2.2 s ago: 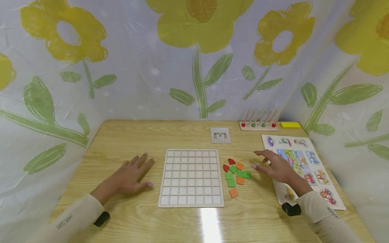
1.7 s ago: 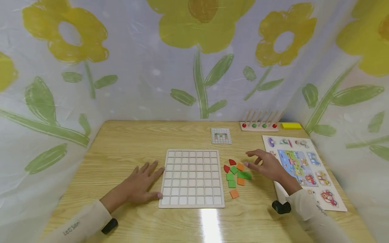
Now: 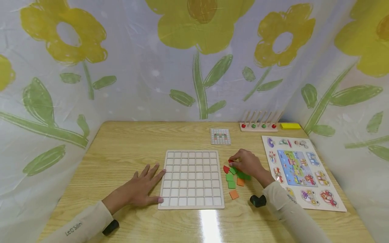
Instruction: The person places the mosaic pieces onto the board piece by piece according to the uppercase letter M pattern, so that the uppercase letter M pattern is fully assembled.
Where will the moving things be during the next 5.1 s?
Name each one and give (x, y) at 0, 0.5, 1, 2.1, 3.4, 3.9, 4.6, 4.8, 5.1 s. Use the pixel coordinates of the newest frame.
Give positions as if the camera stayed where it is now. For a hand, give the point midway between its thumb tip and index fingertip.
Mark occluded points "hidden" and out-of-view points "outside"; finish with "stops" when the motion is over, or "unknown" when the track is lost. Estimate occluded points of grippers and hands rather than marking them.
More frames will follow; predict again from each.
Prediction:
red quarter-circle tile: (231, 161) (231, 161) (230, 161) (223, 160) (209, 161) (203, 162) (195, 162) (193, 162) (191, 162)
right hand: (224, 162) (223, 162) (223, 162) (215, 161) (202, 162) (197, 162) (190, 160) (188, 161) (186, 162)

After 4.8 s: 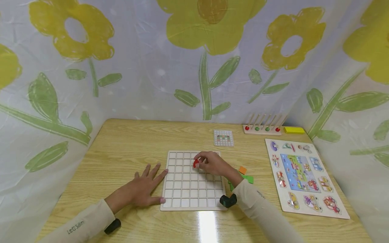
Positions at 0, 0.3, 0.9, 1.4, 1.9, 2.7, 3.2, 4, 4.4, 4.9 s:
red quarter-circle tile: (196, 163) (193, 163) (189, 164) (186, 165) (183, 166) (180, 168) stops
right hand: (191, 162) (189, 163) (184, 165) (181, 165) (179, 166) (176, 168) (176, 168) (177, 168) (181, 163) (201, 162)

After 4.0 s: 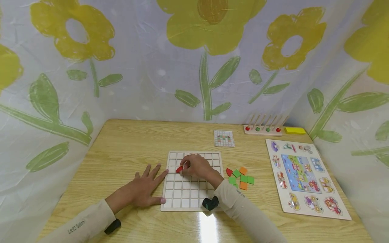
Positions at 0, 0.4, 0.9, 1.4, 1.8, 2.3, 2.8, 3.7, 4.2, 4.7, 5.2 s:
green square tile: (236, 173) (236, 173) (236, 173) (236, 173) (236, 173) (236, 173) (236, 173) (237, 173) (236, 169) (234, 167) (231, 165)
right hand: (177, 168) (182, 163) (201, 162) (218, 164) (228, 167) (230, 172) (230, 172) (231, 172) (230, 167) (228, 166) (225, 165)

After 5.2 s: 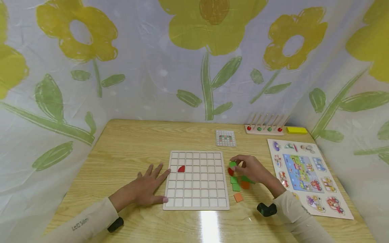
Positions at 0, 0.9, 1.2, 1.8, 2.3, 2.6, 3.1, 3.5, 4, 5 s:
green square tile: (232, 165) (222, 164) (218, 165) (211, 167) (205, 167) (203, 167) (199, 166) (195, 166) (192, 167) (189, 168)
right hand: (226, 164) (217, 164) (214, 164) (206, 165) (200, 167) (199, 167) (194, 166) (190, 166) (188, 167) (184, 168)

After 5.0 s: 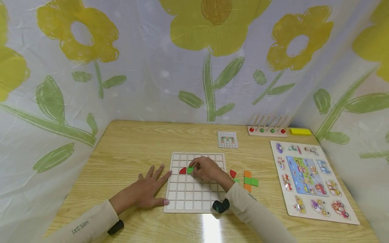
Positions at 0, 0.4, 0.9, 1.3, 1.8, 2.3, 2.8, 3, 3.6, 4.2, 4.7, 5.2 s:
right hand: (186, 170) (186, 170) (190, 165) (201, 164) (214, 167) (231, 166) (238, 170) stops

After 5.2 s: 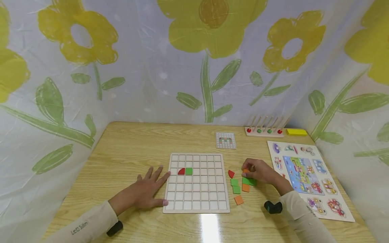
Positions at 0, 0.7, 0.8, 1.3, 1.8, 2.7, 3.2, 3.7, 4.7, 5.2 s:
orange square tile: (246, 171) (242, 166) (241, 166) (236, 167) (232, 168) (224, 169) (220, 169) (215, 168) (207, 167) (202, 167)
right hand: (237, 171) (233, 167) (232, 167) (228, 167) (223, 168) (217, 168) (214, 169) (208, 168) (200, 168) (196, 167)

